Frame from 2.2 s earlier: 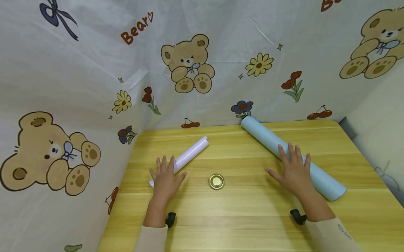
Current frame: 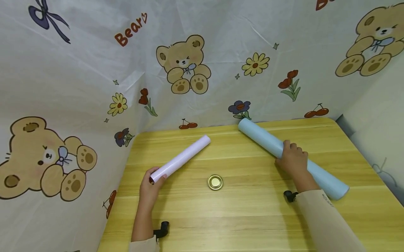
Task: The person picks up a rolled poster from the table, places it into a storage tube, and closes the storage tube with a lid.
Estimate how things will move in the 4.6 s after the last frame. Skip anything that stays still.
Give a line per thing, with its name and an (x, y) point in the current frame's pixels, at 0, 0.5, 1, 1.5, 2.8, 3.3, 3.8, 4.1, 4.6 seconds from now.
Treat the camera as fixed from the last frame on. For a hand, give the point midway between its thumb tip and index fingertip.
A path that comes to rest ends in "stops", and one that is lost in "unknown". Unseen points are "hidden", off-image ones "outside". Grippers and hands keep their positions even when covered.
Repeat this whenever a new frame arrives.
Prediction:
rolled lavender poster: (181, 160) (177, 160) (178, 160) (180, 159) (183, 161) (184, 163) (186, 164) (188, 165) (189, 166)
light blue storage tube: (292, 157) (293, 158) (292, 159) (292, 159) (294, 156) (298, 153) stops
left hand: (164, 172) (153, 168) (149, 168) (149, 167) (148, 164) (149, 165) (150, 164) stops
right hand: (285, 152) (285, 153) (284, 154) (284, 155) (289, 158) (292, 155) (293, 155) (293, 156) (291, 158)

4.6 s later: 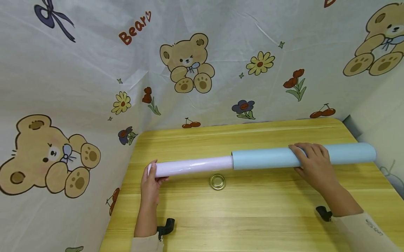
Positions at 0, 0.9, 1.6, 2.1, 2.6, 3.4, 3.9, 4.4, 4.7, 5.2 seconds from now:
light blue storage tube: (303, 156) (301, 157) (299, 158) (298, 158) (297, 157) (297, 158) (296, 158) stops
left hand: (156, 162) (157, 161) (158, 163) (160, 163) (163, 163) (168, 163) (170, 163) (172, 163) stops

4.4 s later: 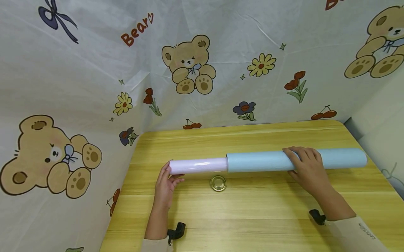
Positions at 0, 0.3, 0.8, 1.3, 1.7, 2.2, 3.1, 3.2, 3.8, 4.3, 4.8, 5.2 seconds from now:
left hand: (173, 164) (174, 164) (176, 164) (178, 164) (179, 164) (180, 164) (182, 164) (183, 164) (187, 166) (188, 166) (192, 168) (194, 169)

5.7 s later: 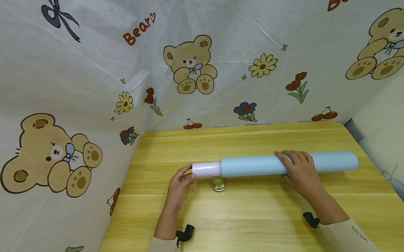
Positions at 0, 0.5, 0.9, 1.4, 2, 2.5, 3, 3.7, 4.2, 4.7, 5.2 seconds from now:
light blue storage tube: (289, 164) (288, 164) (287, 165) (286, 165) (285, 165) (285, 166) (283, 167) stops
left hand: (196, 170) (200, 170) (202, 171) (204, 172) (207, 172) (208, 172) (210, 173) (213, 173) (214, 174) (215, 176) (217, 177)
right hand: (283, 166) (282, 167) (281, 167) (281, 167) (280, 167) (279, 168) (278, 168) stops

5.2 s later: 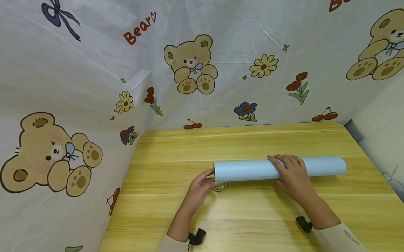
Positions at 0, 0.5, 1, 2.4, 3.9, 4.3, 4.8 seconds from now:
round gold metal lid: (219, 185) (219, 185) (219, 185) (219, 184) (210, 178) (207, 174) (206, 171)
left hand: (217, 177) (216, 176) (216, 177) (224, 185) (216, 176) (212, 170) (207, 166)

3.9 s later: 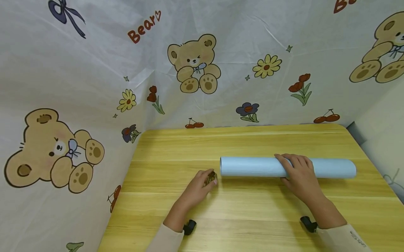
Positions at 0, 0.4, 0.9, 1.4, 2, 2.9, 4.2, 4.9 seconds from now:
light blue storage tube: (288, 167) (286, 167) (284, 167) (281, 168) (277, 170) (272, 171) (265, 177) (262, 173)
left hand: (217, 175) (213, 170) (208, 165) (211, 165) (213, 165) (211, 165) (208, 170) (200, 165)

